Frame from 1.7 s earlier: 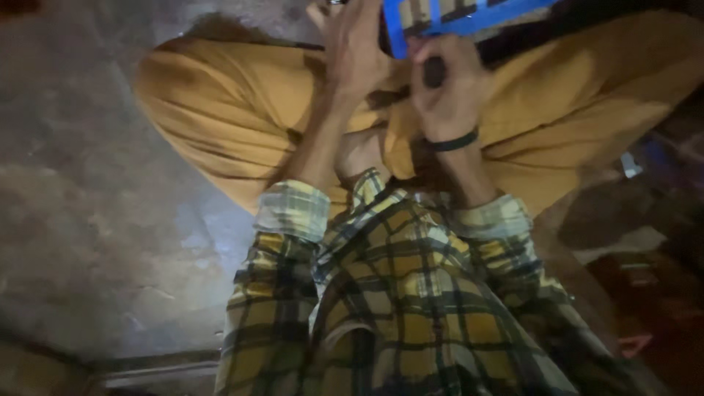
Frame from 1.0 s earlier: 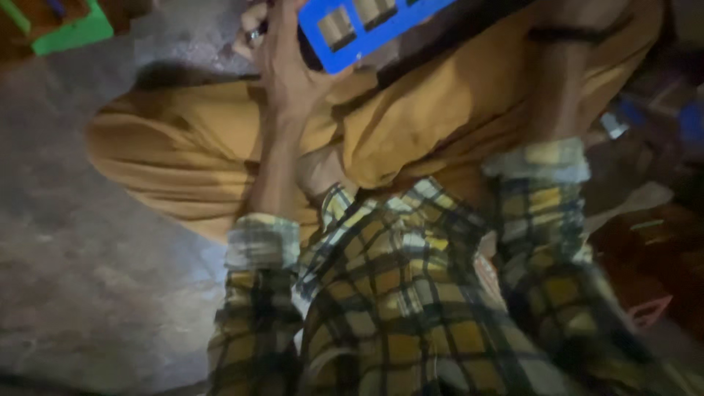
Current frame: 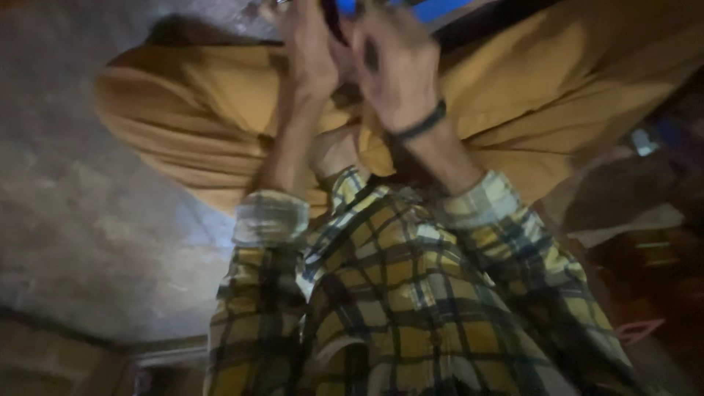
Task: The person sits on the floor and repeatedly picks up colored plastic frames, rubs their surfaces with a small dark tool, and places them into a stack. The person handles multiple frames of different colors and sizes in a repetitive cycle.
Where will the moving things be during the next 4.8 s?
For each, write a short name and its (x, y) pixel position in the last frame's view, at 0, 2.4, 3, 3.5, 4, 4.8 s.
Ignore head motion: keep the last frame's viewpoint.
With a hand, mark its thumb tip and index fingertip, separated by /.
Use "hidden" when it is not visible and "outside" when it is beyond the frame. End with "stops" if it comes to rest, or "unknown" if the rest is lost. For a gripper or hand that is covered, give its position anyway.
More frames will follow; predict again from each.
blue-faced wooden switch frame: (424, 7) outside outside outside outside hidden
small dark rubbing tool: (371, 53) outside outside outside outside (451, 15)
right hand: (368, 47)/(374, 48) outside outside outside outside (444, 11)/outside

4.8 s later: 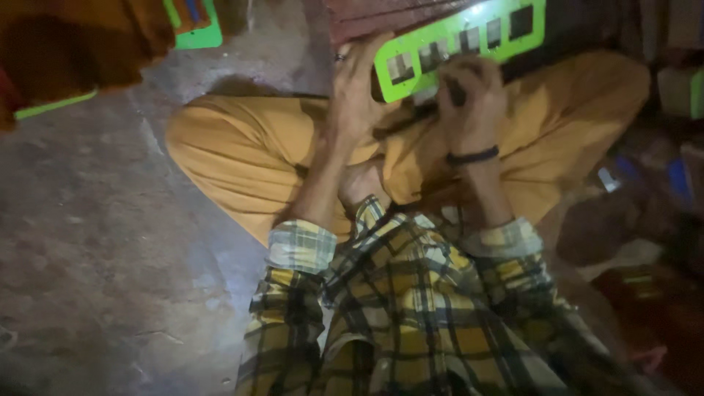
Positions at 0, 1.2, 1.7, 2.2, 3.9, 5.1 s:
green-faced wooden switch frame: (460, 46) (456, 37) (453, 49) (470, 49) (450, 60) (463, 53)
small dark rubbing tool: (451, 86) (393, 71) hidden hidden hidden hidden
left hand: (401, 103)/(385, 38) (391, 79)/(362, 28) (402, 87)/(361, 27) (400, 96)/(377, 31) (365, 74)/(340, 21) (389, 96)/(354, 28)
right hand: (445, 84)/(446, 73) (419, 37)/(413, 29) unknown

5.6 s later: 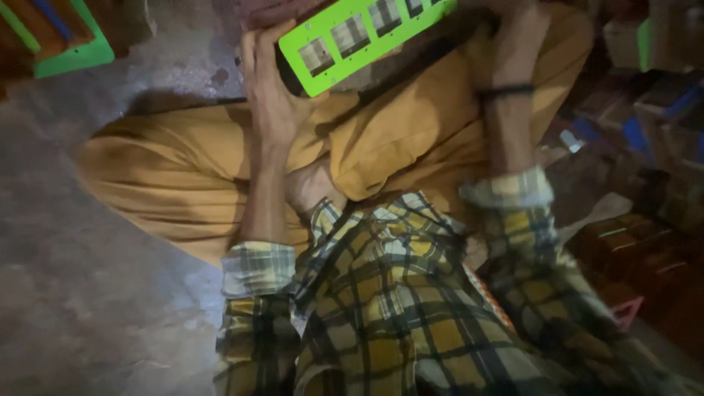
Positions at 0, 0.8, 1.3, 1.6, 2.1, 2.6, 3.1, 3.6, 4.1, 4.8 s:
green-faced wooden switch frame: (372, 29) outside outside outside (368, 3) (375, 0) outside (368, 7) (370, 3) (378, 7)
small dark rubbing tool: (482, 22) (275, 53) (383, 59) (431, 20) outside outside (296, 24) (354, 61) outside outside
left hand: (324, 81)/(287, 22) (300, 57)/(254, 9) (331, 70)/(257, 1) (330, 69)/(263, 1) (330, 67)/outside (340, 56)/outside (309, 53)/outside (325, 67)/outside (328, 62)/outside (325, 70)/(270, 0)
right hand: (486, 17)/(475, 4) (277, 60)/(266, 31) (367, 60)/(366, 49) (428, 14)/(421, 4) outside outside (295, 18)/(287, 4) (363, 62)/(357, 47) outside outside

